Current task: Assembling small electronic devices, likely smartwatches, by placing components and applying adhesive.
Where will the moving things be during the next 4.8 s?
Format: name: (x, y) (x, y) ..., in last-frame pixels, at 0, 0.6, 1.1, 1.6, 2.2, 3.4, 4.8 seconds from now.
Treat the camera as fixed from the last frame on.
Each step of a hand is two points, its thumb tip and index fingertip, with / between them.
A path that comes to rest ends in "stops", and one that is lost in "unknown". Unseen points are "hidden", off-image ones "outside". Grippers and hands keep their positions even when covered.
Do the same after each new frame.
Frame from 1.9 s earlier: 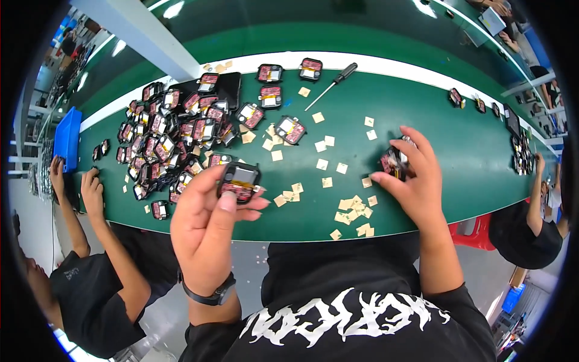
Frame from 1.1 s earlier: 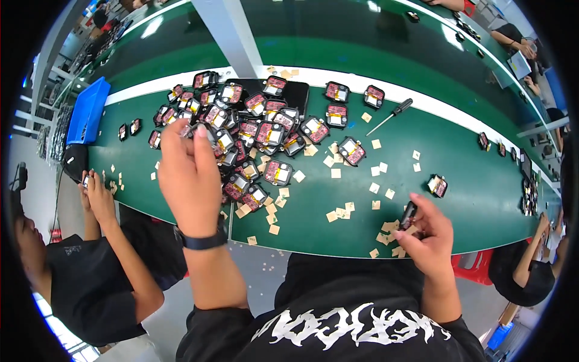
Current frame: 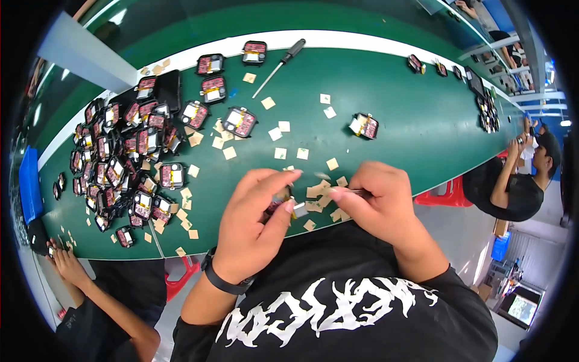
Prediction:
black smartwatch case with red circuit board: (279, 205) (285, 187) (288, 190) (293, 189) (296, 188) (281, 191) (282, 187)
metal tweezers: (348, 191) (304, 184) (323, 181) (344, 183) (327, 196) (391, 133) (384, 142)
left hand: (287, 207)/(295, 174) (288, 195)/(285, 172) (289, 196)/(290, 167) (287, 198)/(293, 165) (287, 200)/(296, 167) (286, 203)/(285, 163) (282, 198)/(285, 161)
right hand: (335, 195)/(351, 195) (327, 199)/(322, 188) (317, 197)/(320, 190) (313, 201)/(316, 199) (308, 199)/(306, 190) (371, 137)/(385, 115) (360, 141)/(375, 121)

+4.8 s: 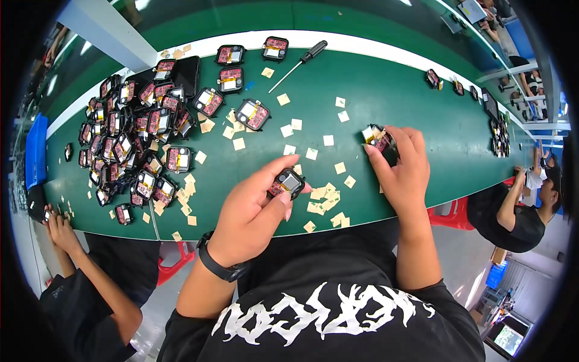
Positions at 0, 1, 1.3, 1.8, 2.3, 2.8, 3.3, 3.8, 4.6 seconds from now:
black smartwatch case with red circuit board: (288, 184) (291, 194) (140, 143) hidden hidden hidden hidden hidden hidden
black smartwatch case with red circuit board: (378, 138) (378, 143) (373, 152) (371, 152) (355, 202) (347, 209) (318, 176) (312, 171) (312, 178)
metal tweezers: (394, 152) (396, 155) (386, 164) (384, 165) (368, 213) (372, 204) (388, 185) (332, 186) (349, 180)
left hand: (286, 194)/(294, 158) (285, 207)/(296, 168) (136, 149)/(134, 134) (332, 343)/(352, 343) (318, 208)/(318, 171) (325, 213)/(341, 183) (313, 178)/(312, 166) (312, 180)/(312, 159) (307, 183)/(303, 167)
right hand: (371, 149)/(388, 130) (370, 154)/(388, 135) (366, 164)/(385, 142) (364, 164)/(382, 141) (353, 212)/(365, 179) (357, 218)/(359, 189) (376, 189)/(386, 189) (349, 203)/(354, 197) (338, 186)/(339, 163)

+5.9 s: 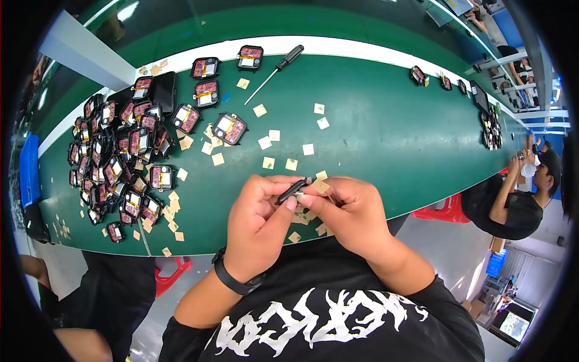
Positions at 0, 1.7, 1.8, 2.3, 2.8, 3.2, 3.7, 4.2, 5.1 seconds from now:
black smartwatch case with red circuit board: (291, 191) (291, 195) (290, 195) (187, 211) (96, 174) hidden hidden hidden hidden
black smartwatch case with red circuit board: (445, 82) (445, 82) (445, 82) (446, 83) (416, 78) (357, 153) (355, 178) (356, 169) (313, 195)
black smartwatch case with red circuit board: (418, 75) (418, 75) (418, 75) (418, 75) (404, 83) (370, 125) (364, 158) (359, 165) (347, 180)
metal tweezers: (327, 197) (315, 205) (321, 201) (451, 96) hidden hidden hidden hidden (327, 194)
left hand: (291, 201)/(288, 188) (290, 203)/(302, 174) (286, 204)/(296, 175) (184, 217)/(177, 197) (96, 176)/(90, 164) (130, 173)/(115, 159) (337, 195)/(334, 160) (338, 178)/(336, 152) (309, 203)/(315, 187)
right hand: (302, 199)/(305, 199) (324, 202)/(316, 189) (328, 201)/(321, 187) (441, 91)/(450, 88) (403, 76)/(409, 71) (353, 150)/(362, 130) (359, 172)/(361, 150) (364, 177)/(360, 172) (341, 203)/(348, 200)

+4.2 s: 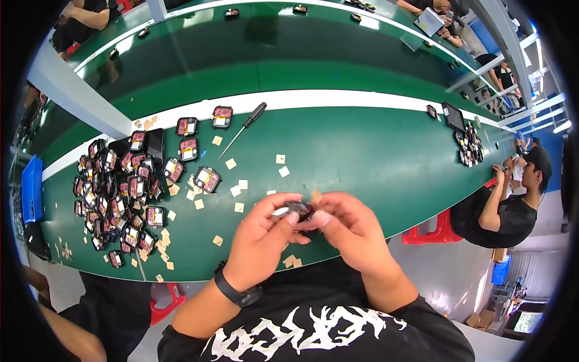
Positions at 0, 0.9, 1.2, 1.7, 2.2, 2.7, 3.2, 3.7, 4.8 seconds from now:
black smartwatch case with red circuit board: (298, 211) (259, 233) (258, 244) (262, 247) (263, 249) (263, 250) (264, 244) (256, 257) (183, 263)
black smartwatch case with red circuit board: (319, 204) (305, 219) (305, 219) (305, 219) (305, 219) (305, 219) (305, 219) (305, 219) (314, 218)
metal tweezers: hidden (289, 231) (319, 242) (298, 252) (304, 247) (313, 249) hidden hidden hidden
left hand: (296, 218)/(297, 195) (275, 239)/(281, 225) (274, 242)/(285, 236) (281, 250)/(288, 237) (279, 248)/(289, 230) (277, 250)/(284, 224) (277, 254)/(285, 221) (279, 258)/(282, 223) (231, 269)/(231, 228)
right hand: (318, 216)/(316, 211) (302, 238)/(307, 236) (301, 250)/(307, 235) (301, 252)/(288, 242) (299, 255)/(300, 243) (295, 251)/(296, 243) (289, 243)/(292, 239) (284, 251)/(291, 247) (308, 234)/(321, 202)

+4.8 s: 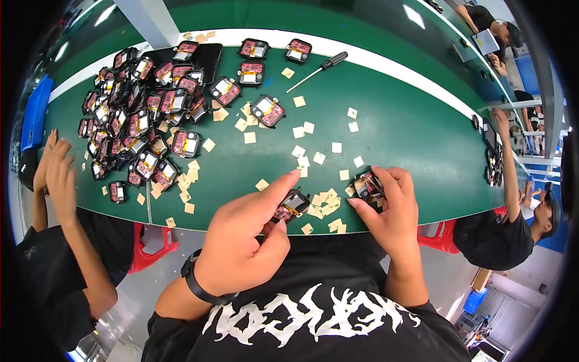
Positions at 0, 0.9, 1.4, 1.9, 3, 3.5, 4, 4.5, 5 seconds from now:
black smartwatch case with red circuit board: (367, 186) (348, 210) (323, 205) (317, 210) (319, 209) (331, 190) (334, 202) (331, 209) (331, 212)
metal tweezers: hidden (363, 217) (370, 209) (382, 206) (335, 212) (340, 226) (350, 222) (363, 210) (360, 219)
left hand: (276, 225)/(293, 174) (305, 195)/(309, 172) (330, 216)/(338, 190) (327, 211)/(331, 201) (322, 217)/(317, 214) (309, 166)/(342, 168) (319, 181)/(342, 180) (323, 221)/(339, 181) (323, 217)/(329, 204)
right hand: (354, 201)/(376, 171) (331, 234)/(358, 186) (342, 225)/(354, 188) (380, 206)/(377, 214) (349, 218)/(351, 210) (329, 227)/(333, 207) (334, 226)/(342, 216) (348, 212)/(347, 196) (345, 221)/(347, 216)

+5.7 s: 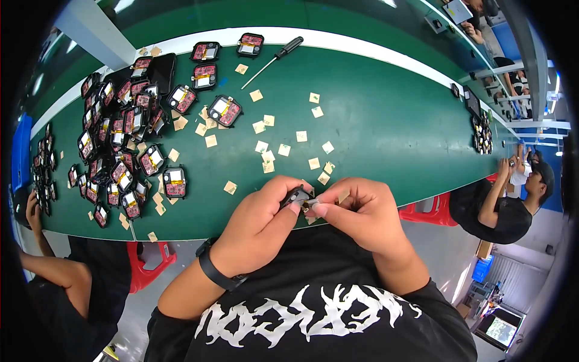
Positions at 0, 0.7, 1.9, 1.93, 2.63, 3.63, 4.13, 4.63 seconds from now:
black smartwatch case with red circuit board: (299, 199) (299, 203) (284, 191) (282, 191) (219, 176) hidden hidden hidden
black smartwatch case with red circuit board: (455, 91) (455, 91) (455, 91) (455, 91) (455, 91) (432, 97) (369, 147) (343, 163)
metal tweezers: (342, 203) hidden (329, 188) (332, 188) hidden (437, 102) (368, 158) (352, 190)
left hand: (295, 208)/(304, 194) (294, 217)/(305, 199) (288, 199)/(290, 173) (287, 199)/(289, 172) (227, 180)/(213, 146) (276, 172)/(281, 159) (347, 184)/(342, 154) (337, 176)/(338, 165)
right hand: (318, 209)/(318, 206) (310, 216)/(307, 207) (309, 195)/(301, 179) (313, 195)/(304, 179) (410, 170)/(418, 170) (432, 104)/(436, 97) (371, 164)/(375, 153) (350, 181)/(352, 171)

